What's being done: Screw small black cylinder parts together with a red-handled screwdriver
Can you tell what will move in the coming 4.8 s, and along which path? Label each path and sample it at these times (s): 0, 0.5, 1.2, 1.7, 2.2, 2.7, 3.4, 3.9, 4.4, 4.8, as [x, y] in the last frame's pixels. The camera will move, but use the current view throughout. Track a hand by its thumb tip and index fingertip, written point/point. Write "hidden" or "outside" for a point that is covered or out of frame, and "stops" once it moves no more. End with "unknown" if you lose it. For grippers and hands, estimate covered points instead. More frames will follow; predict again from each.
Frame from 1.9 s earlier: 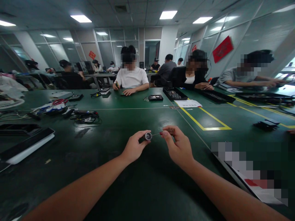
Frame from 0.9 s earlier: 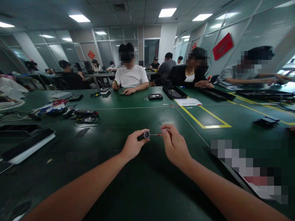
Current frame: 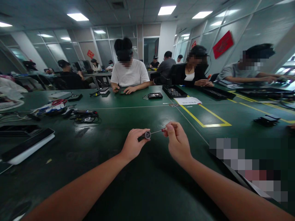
right hand: [169, 125]/[165, 128] [164, 130]/[162, 132] [166, 129]/[163, 130] [165, 128]/[162, 131] [169, 125]/[165, 129] [165, 130]/[161, 130] [172, 122]/[167, 127] [170, 127]/[166, 127] [167, 127]/[164, 129] [161, 133]/[159, 133]

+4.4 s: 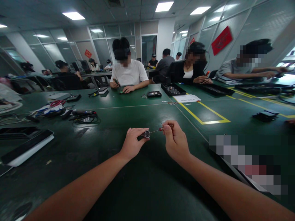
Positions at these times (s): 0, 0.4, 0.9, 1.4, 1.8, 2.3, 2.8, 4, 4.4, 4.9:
right hand: [165, 125]/[162, 127] [159, 131]/[157, 132] [161, 128]/[159, 130] [163, 126]/[159, 129] [162, 126]/[160, 125] [169, 120]/[165, 124] [165, 124]/[162, 125] [170, 119]/[166, 125] [169, 121]/[165, 124] [168, 121]/[165, 124]

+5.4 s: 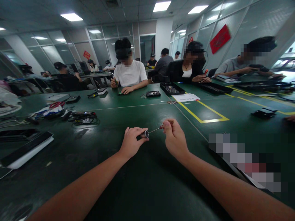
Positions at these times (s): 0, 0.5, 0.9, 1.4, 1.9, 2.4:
small black cylinder with silver rim: [143, 134] [143, 134] [143, 133] [134, 125] [140, 136] [132, 137]
small round black insert: hidden [148, 134] [149, 137] [142, 139] hidden hidden
left hand: [147, 139]/[148, 130] [147, 138]/[147, 129] [147, 138]/[147, 128] [137, 126]/[137, 120] [145, 140]/[144, 136] [136, 140]/[137, 141]

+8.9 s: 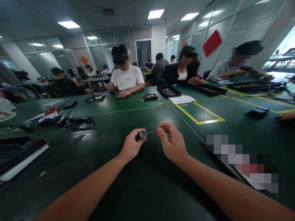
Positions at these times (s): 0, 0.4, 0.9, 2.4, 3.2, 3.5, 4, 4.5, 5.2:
red-handled screwdriver: [157, 131] [156, 132] [157, 134] [155, 136] [157, 135] [154, 136] [157, 130] [158, 130] [155, 132]
left hand: [145, 139]/[146, 130] [146, 139]/[147, 131] [148, 142]/[150, 134] [146, 140]/[148, 133] [147, 141]/[148, 133] [148, 141]/[149, 134] [145, 140]/[148, 132] [145, 139]/[146, 132] [144, 139]/[145, 131]
right hand: [158, 128]/[157, 128] [155, 133]/[153, 132] [161, 127]/[154, 123] [158, 128]/[156, 129] [154, 135]/[152, 135] [153, 136]/[151, 138] [162, 124]/[158, 127] [163, 123]/[159, 126] [158, 128]/[154, 129]

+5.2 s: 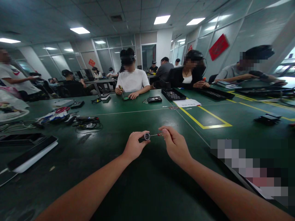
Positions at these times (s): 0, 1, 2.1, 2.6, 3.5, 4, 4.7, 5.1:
red-handled screwdriver: [160, 134] [165, 131] [162, 132] [161, 134] [160, 135] [164, 131] [162, 135] [164, 132]
right hand: [164, 130]/[159, 131] [170, 124]/[167, 128] [168, 127]/[164, 129] [165, 128]/[160, 134] [164, 129]/[162, 128] [170, 124]/[166, 129] [166, 127]/[162, 133] [169, 125]/[165, 130]

